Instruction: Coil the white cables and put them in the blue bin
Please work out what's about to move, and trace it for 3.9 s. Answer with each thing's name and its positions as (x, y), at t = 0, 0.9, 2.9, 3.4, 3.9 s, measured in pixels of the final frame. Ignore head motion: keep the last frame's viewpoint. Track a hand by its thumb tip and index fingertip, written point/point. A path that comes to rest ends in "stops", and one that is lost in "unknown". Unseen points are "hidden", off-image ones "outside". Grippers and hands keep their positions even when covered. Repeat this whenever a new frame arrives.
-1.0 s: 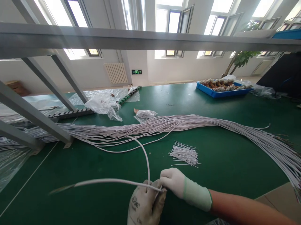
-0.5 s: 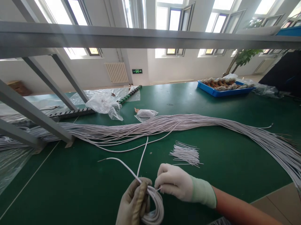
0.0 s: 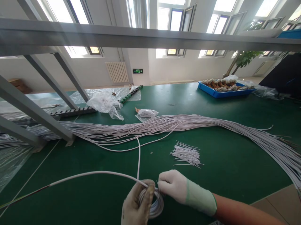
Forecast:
left hand: (154, 182)/(153, 184) (149, 179)/(151, 183) unknown
right hand: (159, 185)/(165, 193) (162, 180)/(157, 177) unknown

